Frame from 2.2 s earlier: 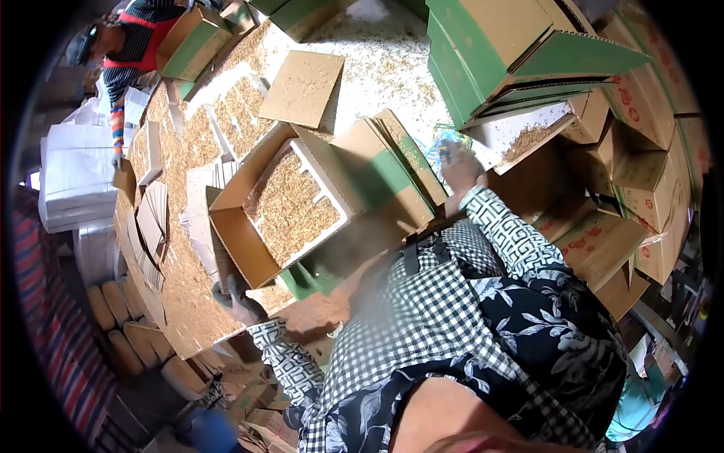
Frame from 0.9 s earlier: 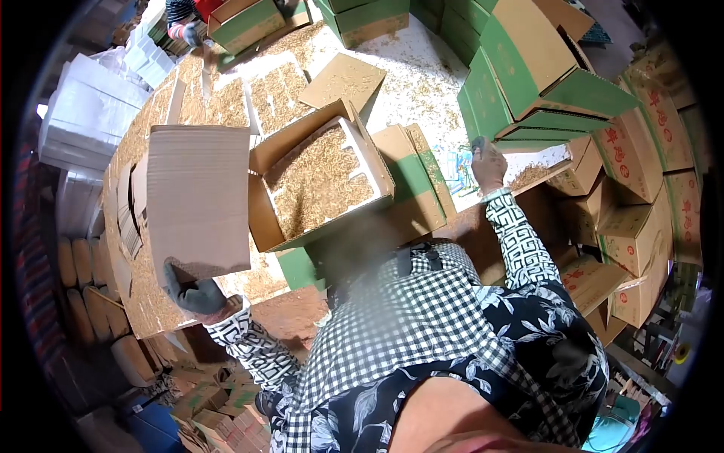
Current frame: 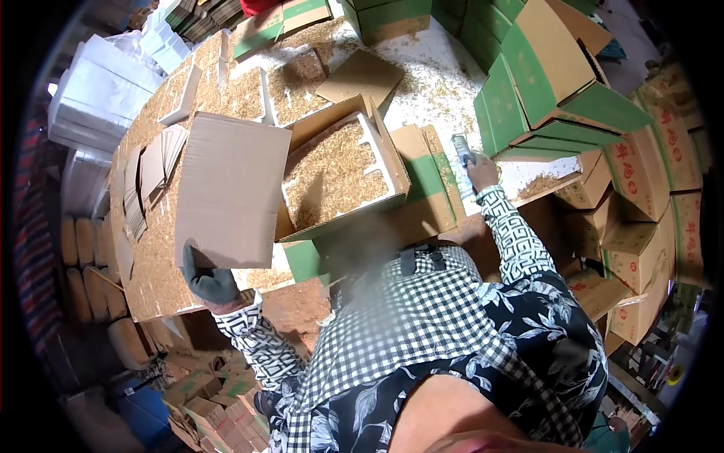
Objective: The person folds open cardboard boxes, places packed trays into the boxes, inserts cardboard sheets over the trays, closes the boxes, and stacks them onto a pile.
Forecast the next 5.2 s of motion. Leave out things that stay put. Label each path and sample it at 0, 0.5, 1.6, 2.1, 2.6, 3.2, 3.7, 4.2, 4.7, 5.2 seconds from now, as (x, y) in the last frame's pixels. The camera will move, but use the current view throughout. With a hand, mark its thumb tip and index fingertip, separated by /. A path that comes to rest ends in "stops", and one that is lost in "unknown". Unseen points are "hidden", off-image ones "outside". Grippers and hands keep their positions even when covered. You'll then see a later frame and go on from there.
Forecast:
green and brown cardboard box: (342, 170) (351, 208) (335, 178) hidden (574, 57) (605, 53) stops
green and brown cardboard box: (414, 183) (414, 183) (414, 183) (414, 183) (414, 183) (354, 204) (328, 187) (353, 183) (356, 189) (346, 213)
cardboard sheet: (233, 190) (264, 161) (329, 193) (489, 104) (594, 61) hidden hidden hidden hidden hidden
small printed packet: (462, 148) (345, 185) hidden hidden hidden hidden hidden hidden hidden hidden
left hand: (213, 258)/(191, 241) (205, 205)/(193, 191) (291, 206)/(275, 183) (573, 76)/(549, 19) (565, 144)/(567, 97) (280, 208)/(265, 216) (196, 211)/(213, 194) (340, 282)/(330, 233) (353, 296)/(355, 233) (280, 266)/(276, 227)
right hand: (468, 161)/(475, 158) (369, 168)/(368, 150) (368, 157)/(386, 129) unknown

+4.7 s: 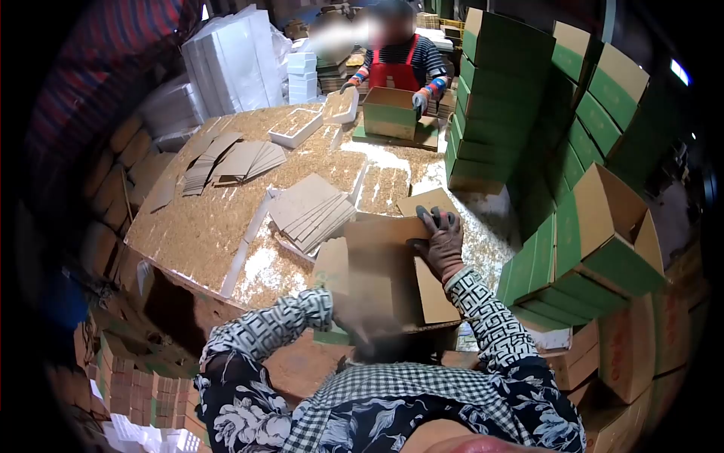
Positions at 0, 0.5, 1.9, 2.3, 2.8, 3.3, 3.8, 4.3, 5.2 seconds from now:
green and brown cardboard box: (398, 277) (379, 287) (385, 275) (377, 266) stops
white foam tray of husks: (204, 255) (204, 255) (233, 254) (389, 222) (408, 267) (374, 271) (379, 265) (379, 265) hidden
cardboard sheet: (303, 204) (303, 204) (303, 204) (303, 204) (303, 204) (294, 207) (287, 211) (256, 188) (359, 266)
small printed packet: hidden hidden hidden hidden hidden hidden (483, 310) (483, 266) hidden
left hand: (368, 333)/(390, 297) (328, 287)/(337, 264) (218, 279)/(222, 274) (328, 219)/(339, 213) (335, 240)/(336, 235) (275, 213)/(269, 216) (264, 226)/(261, 232) (240, 225)/(240, 222) (326, 255)/(332, 247)
right hand: (416, 244)/(424, 212) (443, 298)/(431, 270) (403, 253)/(404, 230) (450, 221)/(432, 215) (439, 285)/(460, 263) (399, 271)/(411, 255) (480, 315)/(492, 311) (479, 280)/(482, 278) (395, 274)/(386, 260)

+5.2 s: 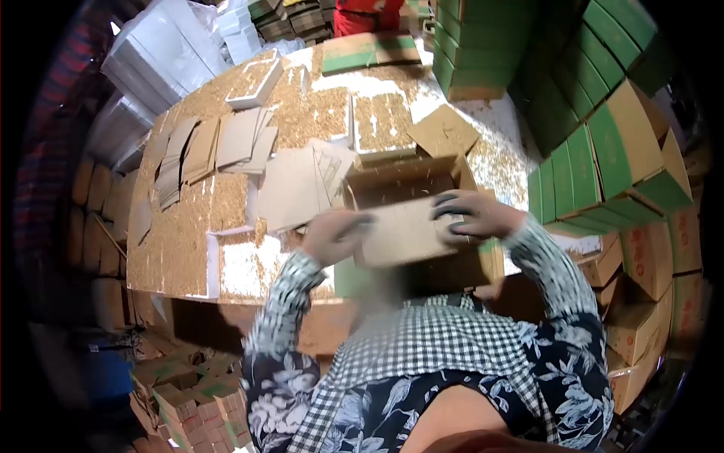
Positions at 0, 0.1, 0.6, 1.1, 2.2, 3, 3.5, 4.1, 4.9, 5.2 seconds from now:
green and brown cardboard box: (413, 221) (413, 221) (420, 188) hidden (656, 136) stops
green and brown cardboard box: (473, 222) (473, 222) (473, 222) (473, 222) (412, 226) (497, 249) (461, 248) (393, 227) (381, 218) (408, 249)
white foam tray of husks: (230, 202) (230, 202) (230, 202) (230, 202) (230, 202) (230, 202) (230, 202) (229, 207) (227, 213) (395, 157)
cardboard sheet: (407, 230) (409, 222) (441, 213) hidden hidden hidden hidden hidden hidden hidden
left hand: (366, 233)/(369, 219) (334, 234)/(340, 222) (363, 202)/(372, 191) (624, 203)/(636, 166) (328, 215)/(329, 209) (421, 288)/(420, 251) (350, 255)/(369, 231) (240, 241)/(237, 256) (209, 252)/(216, 238) (313, 189)/(333, 178)
right hand: (454, 229)/(439, 215) (495, 207)/(484, 192) (482, 197)/(504, 150) (699, 210)/(704, 206) (502, 192)/(493, 200) (491, 222)/(488, 182) (509, 210)/(499, 189) (453, 194)/(454, 162) (450, 193)/(449, 158) (496, 160)/(468, 150)

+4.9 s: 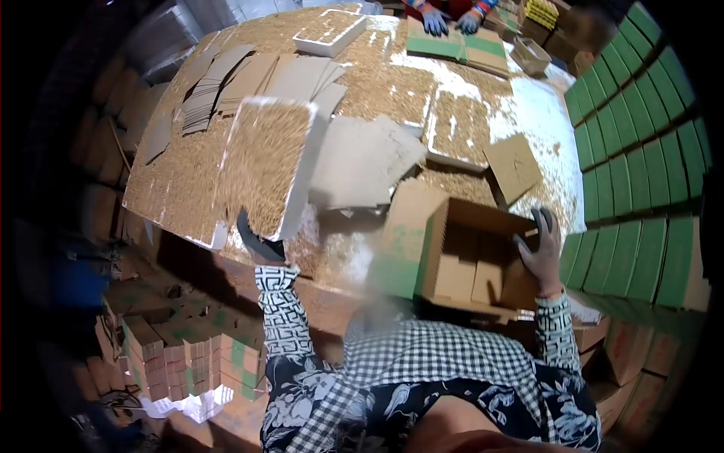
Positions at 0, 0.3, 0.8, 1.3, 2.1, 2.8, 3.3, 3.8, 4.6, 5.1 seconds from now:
green and brown cardboard box: (481, 258) (518, 315) (518, 315) (518, 315) (518, 315) (502, 265) (496, 256) (495, 263) hidden (703, 264)
green and brown cardboard box: (402, 238) (402, 238) (402, 238) (402, 238) (402, 238) (402, 238) (402, 238) (402, 238) (402, 238) (471, 252)
white foam tray of husks: (269, 168) (487, 184) (532, 236) (473, 250) (448, 242) hidden hidden hidden hidden hidden
cardboard sheet: (348, 164) (348, 164) (348, 164) (363, 160) (347, 148) (482, 195) (484, 264) (466, 256) hidden hidden
left hand: (241, 213)/(252, 197) (406, 191)/(426, 184) (462, 214)/(459, 187) (353, 181)/(305, 183) (336, 182)/(323, 172) (433, 245)/(446, 232) (461, 280)/(477, 253) (435, 247)/(427, 228) (657, 301)/(681, 271) (446, 218)/(412, 204)
right hand: (520, 239)/(536, 209) (579, 235)/(553, 208) (573, 291)/(588, 261) (521, 267)/(526, 254) (542, 271)/(547, 274) (516, 263)/(518, 249) (525, 261)/(522, 243) (544, 278)/(564, 237) unknown

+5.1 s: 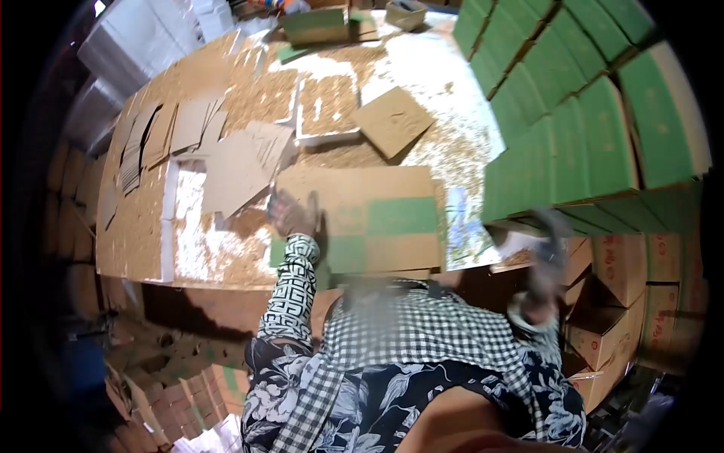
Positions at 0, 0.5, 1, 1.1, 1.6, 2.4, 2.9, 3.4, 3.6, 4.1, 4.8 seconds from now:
green and brown cardboard box: (362, 219) (344, 207) (342, 203) (359, 206) (340, 235) (330, 206) (336, 209) (340, 215) (337, 214) (331, 209) (314, 258)
white foam tray of husks: hidden hidden hidden hidden hidden hidden (263, 169) (263, 169) (263, 169) (265, 146) (327, 156)
cardboard sheet: (234, 173) (234, 173) (234, 173) (234, 173) (234, 173) (231, 175) (267, 151) (195, 200) (200, 232) (240, 216) (240, 216)
bunch of cardboard sheets: (266, 147) (266, 147) (266, 147) (266, 147) (266, 147) (266, 147) (284, 168) (199, 212) (185, 228) (195, 235) (195, 235)
left hand: (312, 193)/(279, 191) (252, 205)/(255, 195) (269, 212)/(270, 185) (345, 270)/(351, 237) (288, 268)/(286, 241) (215, 188)/(216, 177) (265, 175)/(241, 164) (181, 215)/(178, 213) (207, 220)/(190, 221) (241, 162)/(241, 175) (260, 184)/(260, 167)
right hand: (528, 244)/(544, 216) (444, 161)/(460, 166) (420, 147)/(434, 131) (383, 166)/(406, 124) (425, 283)/(397, 265) (372, 182)/(372, 140) (384, 189)/(385, 144) (386, 189)/(386, 144) (388, 189)/(384, 143) (377, 188)/(383, 146) (433, 124)/(381, 125)

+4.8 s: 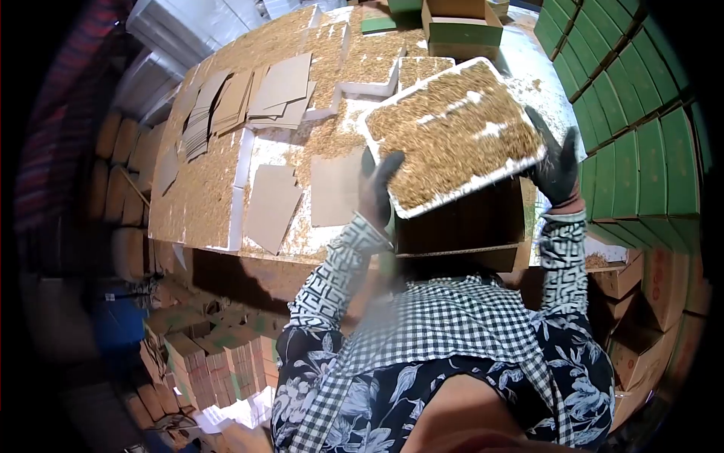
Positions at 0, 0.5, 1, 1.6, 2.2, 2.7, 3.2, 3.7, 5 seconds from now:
green and brown cardboard box: (649, 187) (649, 187) (649, 187) (649, 187) (649, 187) (649, 187) (649, 187) (649, 187) (658, 172)
green and brown cardboard box: (458, 226) (458, 226) (458, 226) (458, 226) (476, 214) (448, 197) (434, 189) hidden hidden
white foam tray of husks: (452, 136) (468, 190) (441, 189) (444, 189) hidden hidden hidden hidden hidden
cardboard sheet: (337, 189) (337, 189) (346, 182) (354, 149) (433, 136) (452, 209) (428, 199) hidden hidden
small printed packet: hidden hidden hidden (542, 184) (472, 190) hidden hidden hidden hidden
stack of green boxes: (608, 193) (608, 193) (608, 193) (608, 193) (608, 193) (608, 193) (608, 193) (608, 193) (624, 184)
left hand: (393, 154)/(386, 137) (372, 166)/(385, 156) (343, 203)/(339, 197) (339, 208)/(330, 194) (413, 198)/(419, 189) (416, 218)/(422, 197) (390, 192)/(389, 184) unknown
right hand: (570, 125)/(523, 116) (523, 207)/(529, 179) (501, 191)/(511, 172) (539, 187)/(548, 188) (492, 169)/(490, 154) (513, 169)/(506, 165) (472, 193)/(481, 148) unknown

